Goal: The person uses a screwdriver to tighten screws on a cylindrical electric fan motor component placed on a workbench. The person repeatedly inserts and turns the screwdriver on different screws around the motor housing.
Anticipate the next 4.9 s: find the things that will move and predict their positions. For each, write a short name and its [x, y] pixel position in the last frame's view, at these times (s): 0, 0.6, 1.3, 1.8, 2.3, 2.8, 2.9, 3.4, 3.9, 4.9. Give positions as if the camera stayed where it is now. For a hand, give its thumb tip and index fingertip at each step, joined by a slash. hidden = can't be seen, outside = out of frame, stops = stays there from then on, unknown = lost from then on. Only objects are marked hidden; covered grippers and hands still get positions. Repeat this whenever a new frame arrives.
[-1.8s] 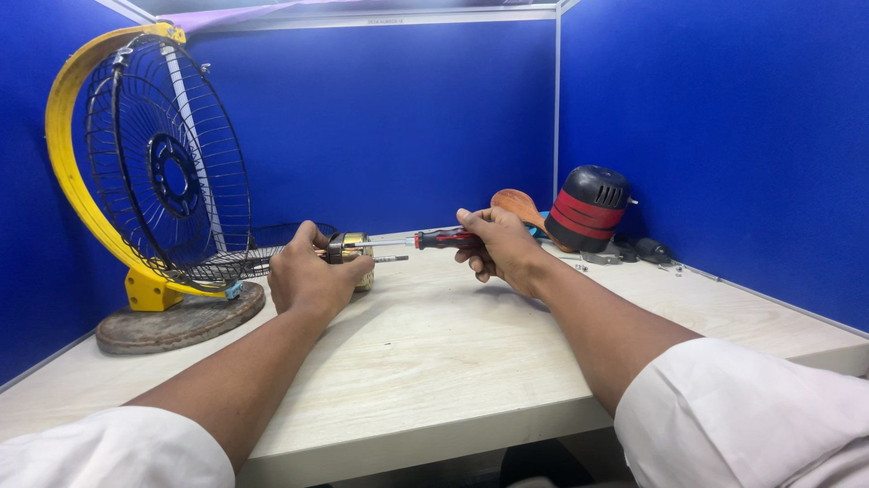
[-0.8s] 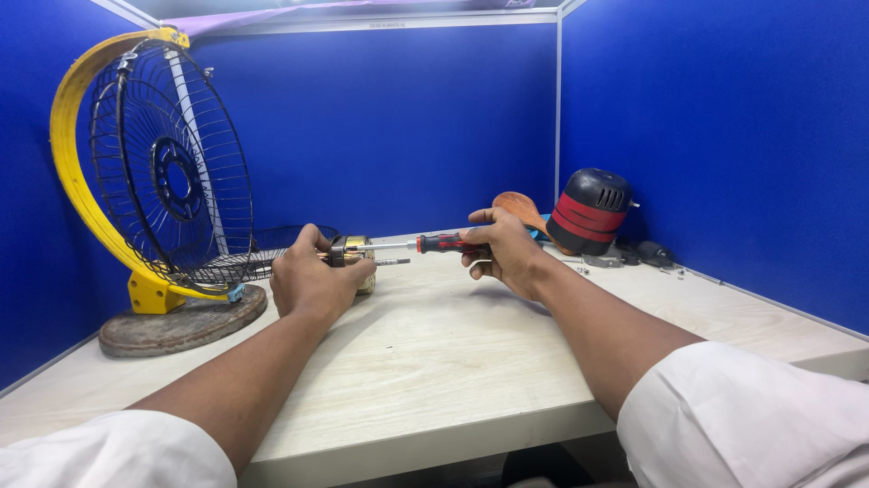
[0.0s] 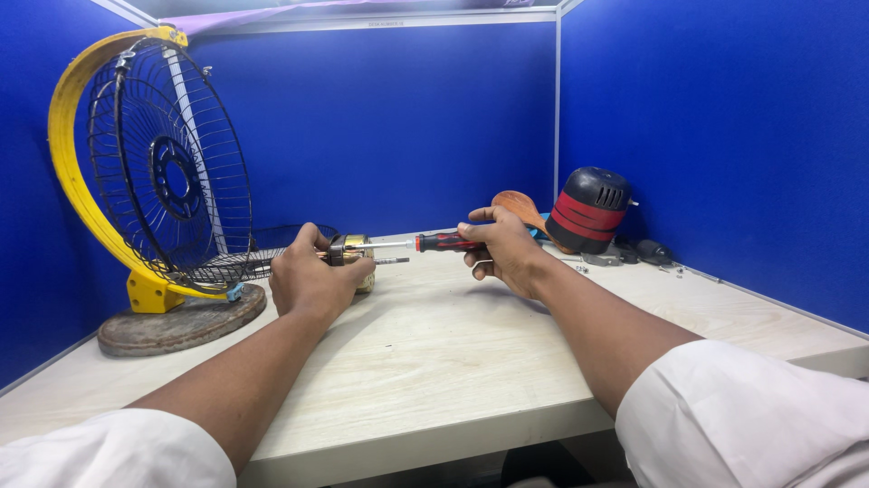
right hand: [461, 223]/[467, 221] [462, 219]/[466, 228] [466, 219]/[468, 235] [465, 230]/[470, 221] [461, 223]/[464, 230] [462, 217]/[464, 235] [464, 223]/[465, 230] [463, 229]/[467, 221] [455, 227]/[463, 224] [457, 222]/[460, 237]

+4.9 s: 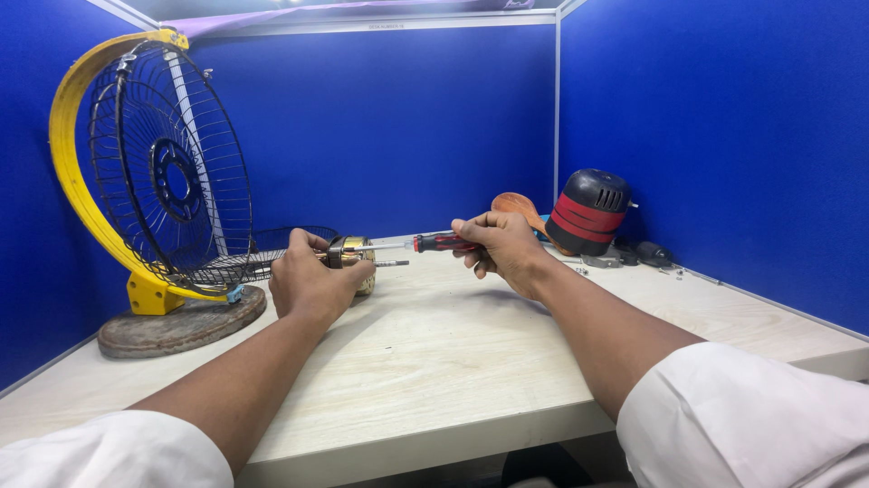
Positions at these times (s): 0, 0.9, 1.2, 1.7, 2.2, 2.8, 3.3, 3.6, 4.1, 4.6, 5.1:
red and black screwdriver: [429, 243] [429, 243] [426, 247] [422, 254] [402, 256] [412, 265] stops
left hand: [370, 271]/[327, 254] [369, 269]/[328, 253] [369, 269]/[330, 256] [369, 270]/[328, 258] [353, 262]/[318, 258] [361, 270]/[324, 258] stops
right hand: [457, 222]/[460, 236] [459, 229]/[458, 234] [452, 230]/[452, 250] [449, 249]/[446, 253] [415, 270]/[408, 248] [429, 261]/[428, 273] [408, 275]/[406, 259] [420, 265]/[419, 275] [412, 277]/[406, 257] [418, 280]/[424, 270] [411, 278]/[412, 267]

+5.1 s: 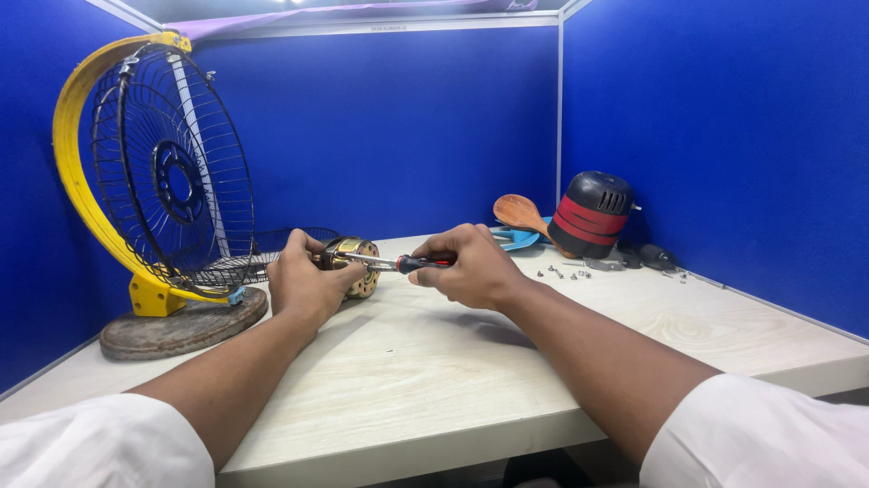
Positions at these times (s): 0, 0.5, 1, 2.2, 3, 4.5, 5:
brass cylindrical fan motor: [352, 267] [352, 264] [350, 262] [360, 267] [351, 276] [368, 262] [368, 265]
red and black screwdriver: [410, 264] [413, 262] [427, 248] [435, 243] [438, 250] [475, 288] [475, 288]
left hand: [363, 269]/[325, 258] [367, 266]/[326, 255] [375, 262]/[331, 267] [359, 275]/[323, 239] [350, 316]/[335, 239] [381, 299]/[343, 260] [355, 298]/[340, 256]
right hand: [414, 278]/[414, 267] [420, 278]/[418, 262] [428, 259]/[434, 254] [438, 259]/[450, 258] [439, 267]/[451, 261] [526, 257]/[524, 248] [571, 259]/[568, 250]

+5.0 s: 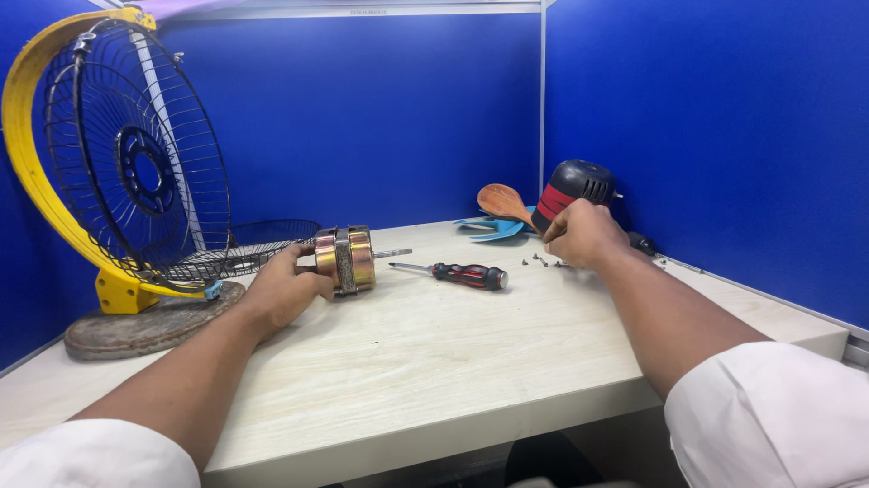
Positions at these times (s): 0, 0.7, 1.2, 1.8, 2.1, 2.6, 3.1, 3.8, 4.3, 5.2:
long thin metal screw: [550, 252] [550, 252] [550, 252] [553, 253] [534, 238] [451, 226] [376, 232] [352, 231] [353, 243] [347, 242]
left hand: [332, 293]/[316, 251] [325, 287]/[316, 255] [328, 282]/[316, 252] [327, 287]/[318, 252] [313, 263]/[302, 251] [323, 245]/[313, 244] [366, 252]/[358, 242] [329, 237]/[325, 235] [313, 247]/[310, 245] [318, 251]/[315, 249]
right hand: [548, 252]/[545, 243] [557, 247]/[551, 227] [566, 256]/[567, 245] [565, 259]/[561, 247] [540, 247]/[538, 235] [454, 230]/[456, 227] [386, 226]/[388, 226] [361, 237]/[359, 229] [368, 238]/[366, 232] [361, 243]/[360, 237]

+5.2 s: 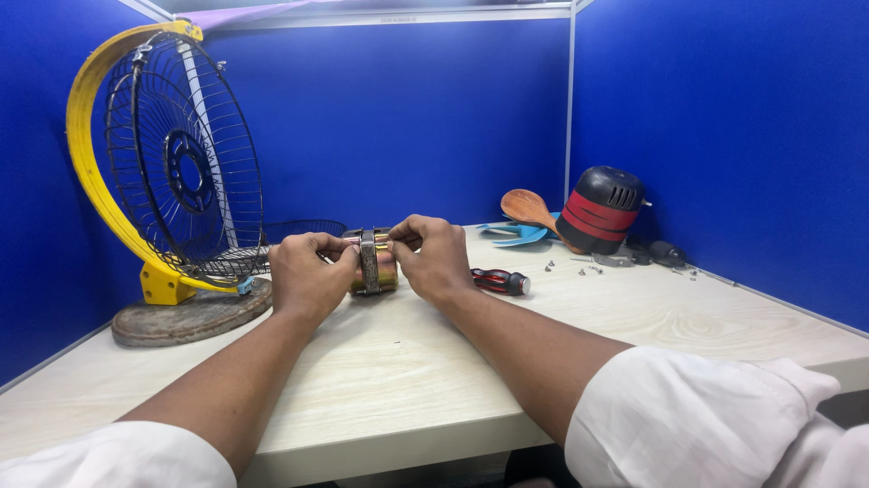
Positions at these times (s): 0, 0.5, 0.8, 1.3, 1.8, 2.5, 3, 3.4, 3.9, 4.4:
red and black screwdriver: [492, 279] [492, 279] [492, 279] [492, 279] [492, 279] [492, 279] [492, 279] [492, 279] [470, 276] [477, 269]
left hand: [351, 251]/[347, 249] [351, 251]/[347, 248] [353, 251]/[348, 252] [351, 248]/[347, 250] [353, 247]/[350, 250] [372, 256]/[351, 255] [386, 259]/[353, 256] [382, 256]/[357, 252] [382, 259]/[356, 256] [374, 258]/[357, 255]
right hand: [392, 244]/[391, 238] [383, 249]/[380, 239] [383, 250]/[381, 240] [385, 252]/[381, 241] [384, 252]/[380, 242] [377, 254]/[383, 243] [382, 254]/[388, 241] [442, 244]/[425, 233] [482, 291]/[490, 274] [494, 271]/[493, 268]

